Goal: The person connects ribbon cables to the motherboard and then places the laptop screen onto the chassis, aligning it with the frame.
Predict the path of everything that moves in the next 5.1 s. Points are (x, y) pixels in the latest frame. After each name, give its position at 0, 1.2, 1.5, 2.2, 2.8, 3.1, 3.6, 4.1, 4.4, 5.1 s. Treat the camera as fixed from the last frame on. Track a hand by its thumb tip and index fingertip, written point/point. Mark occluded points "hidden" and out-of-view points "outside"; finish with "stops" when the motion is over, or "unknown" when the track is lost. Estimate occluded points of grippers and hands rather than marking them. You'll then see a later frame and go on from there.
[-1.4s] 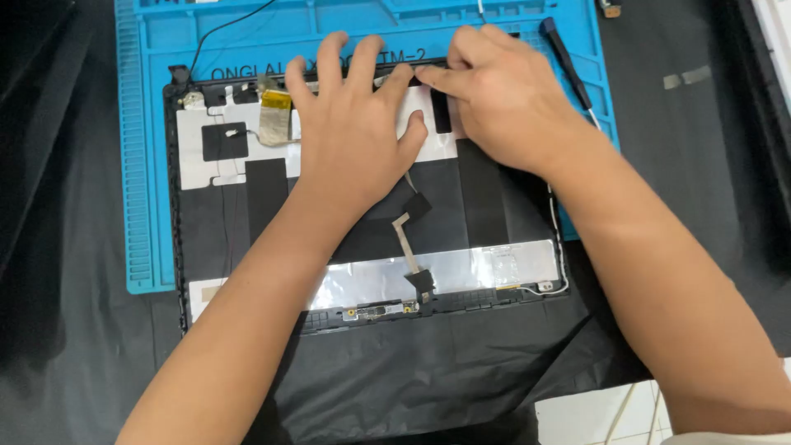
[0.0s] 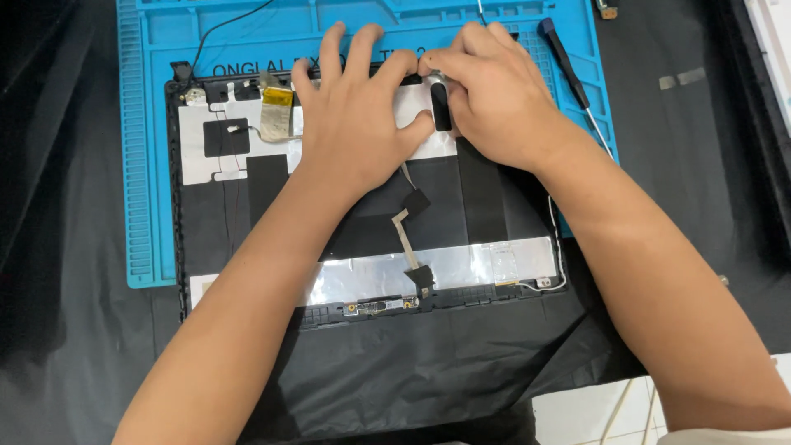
grey display ribbon cable with yellow connector and black tape: (407, 176) (404, 162) (396, 167) (401, 164) (402, 159) (403, 158) (412, 158) (413, 162) stops
left hand: (422, 118)/(413, 68) (401, 89)/(399, 82) (388, 91)/(394, 84) (391, 86)/(395, 82) (392, 84)/(402, 74) (399, 86)/(411, 75) (407, 88)/(411, 83) (406, 88)/(412, 82) (401, 92)/(411, 81) (399, 92)/(416, 73)
right hand: (458, 81)/(425, 70) (457, 84)/(458, 67) (459, 80)/(448, 69) (454, 87)/(435, 74) (457, 87)/(433, 73) (451, 92)/(427, 76) (454, 70)/(449, 63) (438, 68)/(439, 53) (437, 67)/(439, 58) (434, 64)/(445, 29)

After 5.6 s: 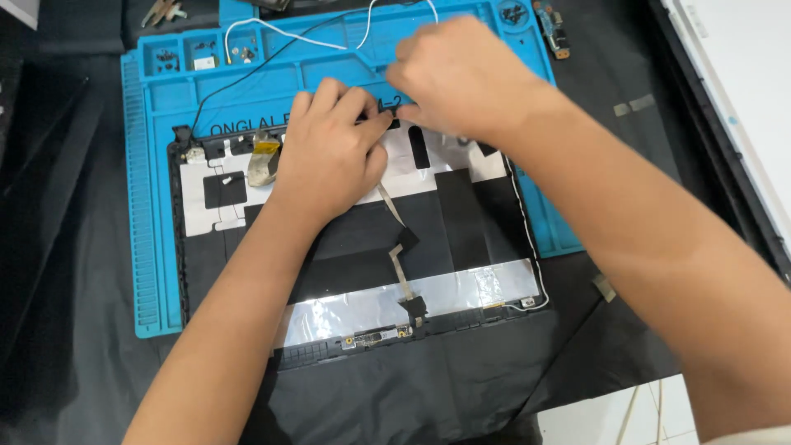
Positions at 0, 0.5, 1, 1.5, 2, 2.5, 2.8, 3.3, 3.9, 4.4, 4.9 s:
grey display ribbon cable with yellow connector and black tape: (387, 198) (391, 199) (387, 200) (387, 206) (382, 209) (386, 215) (382, 209) (372, 206) (368, 200) (381, 203) (378, 199)
left hand: (376, 142)/(387, 120) (381, 142)/(385, 123) (384, 148)/(410, 116) (395, 157)/(408, 123) (422, 147)/(425, 110) (430, 151)/(434, 109) (412, 129)/(422, 107) (381, 132)/(378, 117) (361, 112)/(361, 113) (376, 118)/(382, 113) (373, 121)/(386, 112)
right hand: (405, 120)/(417, 88) (458, 118)/(445, 100) (459, 117)/(447, 106) (464, 107)/(451, 109) (460, 107)/(444, 109) (466, 111)/(456, 109) (448, 116)/(450, 107) (447, 113)/(449, 95) (446, 99)/(448, 102) (452, 104)/(448, 100) (464, 107)/(469, 104)

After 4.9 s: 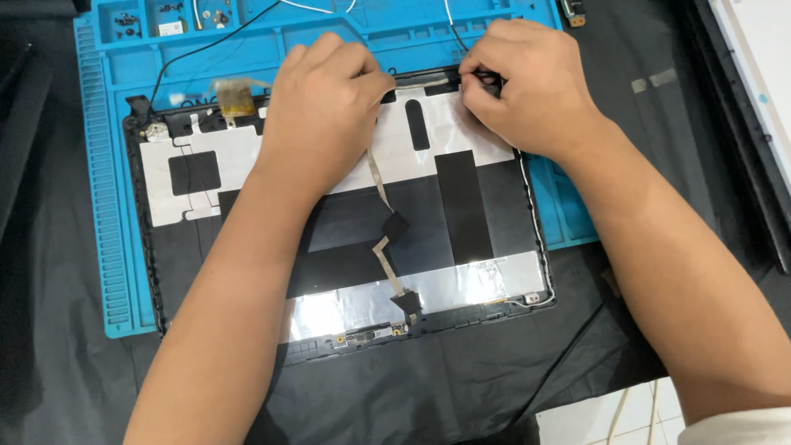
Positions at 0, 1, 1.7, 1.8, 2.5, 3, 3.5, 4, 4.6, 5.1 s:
grey display ribbon cable with yellow connector and black tape: (378, 182) (380, 179) (392, 186) (396, 186) (412, 188) (416, 189) (415, 190) (430, 189) (435, 184) (435, 183)
left hand: (373, 96)/(387, 87) (360, 88)/(367, 87) (360, 92)/(362, 92) (367, 93)/(370, 88) (367, 98)/(381, 94) (388, 113)/(383, 105) (393, 122)/(416, 90) (408, 127)/(429, 77) (416, 135)/(430, 83) (420, 143)/(430, 82)
right hand: (472, 82)/(478, 79) (453, 80)/(452, 63) (459, 82)/(461, 71) (459, 82)/(458, 71) (464, 80)/(463, 77) (469, 85)/(463, 88) (474, 81)/(452, 90) (474, 81)/(459, 86) (476, 80)/(461, 84) (488, 84)/(484, 62)

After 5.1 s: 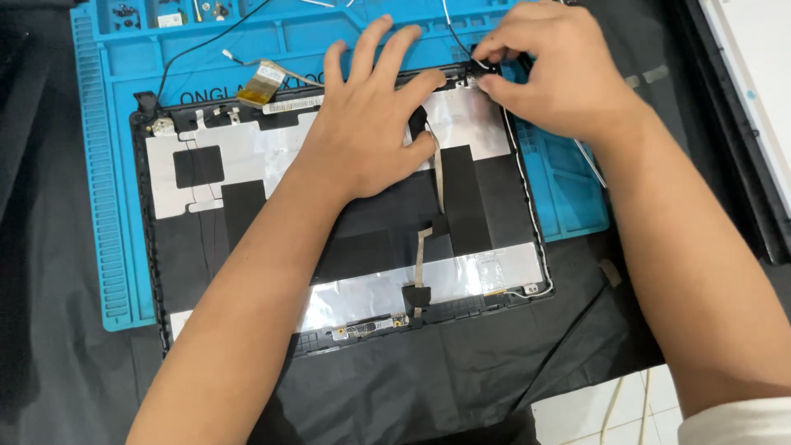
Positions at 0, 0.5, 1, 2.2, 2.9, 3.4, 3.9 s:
grey display ribbon cable with yellow connector and black tape: (439, 180) (436, 183) (433, 188) stops
left hand: (425, 140)/(436, 80) (423, 144)/(448, 76) (456, 156)/(446, 84) (478, 145)/(482, 57) (465, 122)/(457, 76) (458, 130)/(459, 82) (460, 127)/(464, 76)
right hand: (492, 82)/(488, 61) (499, 63)/(494, 56) (486, 68)/(487, 52) (491, 49)/(489, 14) (488, 64)/(485, 50) (473, 69)/(476, 58) (476, 74)/(492, 63)

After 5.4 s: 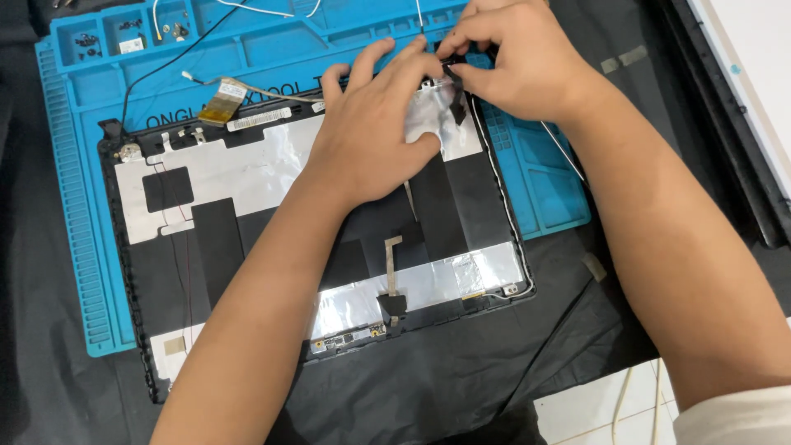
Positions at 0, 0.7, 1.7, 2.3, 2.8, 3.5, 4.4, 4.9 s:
left hand: (424, 144)/(436, 78) (428, 141)/(438, 58) (432, 131)/(429, 62) (429, 131)/(430, 71) (433, 134)/(427, 73) (420, 144)/(442, 85) (440, 143)/(438, 72) (425, 133)/(430, 83)
right hand: (463, 72)/(449, 57) (456, 70)/(449, 51) (447, 87)/(451, 58) (440, 70)/(443, 53) (451, 85)/(451, 60) (461, 75)/(444, 40) (456, 94)/(440, 65) (441, 90)/(433, 71)

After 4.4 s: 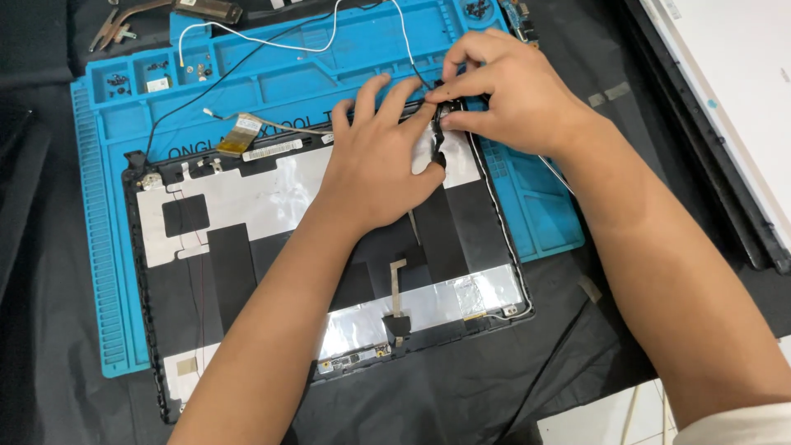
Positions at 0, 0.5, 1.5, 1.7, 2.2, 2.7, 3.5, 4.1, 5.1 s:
left hand: (436, 170)/(433, 106) (421, 162)/(425, 116) (431, 166)/(428, 107) (436, 167)/(431, 109) (435, 167)/(431, 107) (435, 167)/(429, 106) (432, 165)/(421, 82) (438, 161)/(421, 87) (442, 155)/(424, 77)
right hand: (449, 125)/(434, 100) (435, 122)/(427, 106) (444, 101)/(467, 91) (445, 99)/(464, 87) (445, 93)/(448, 78) (442, 90)/(435, 83) (443, 88)/(445, 71) (443, 94)/(440, 76) (445, 91)/(436, 77)

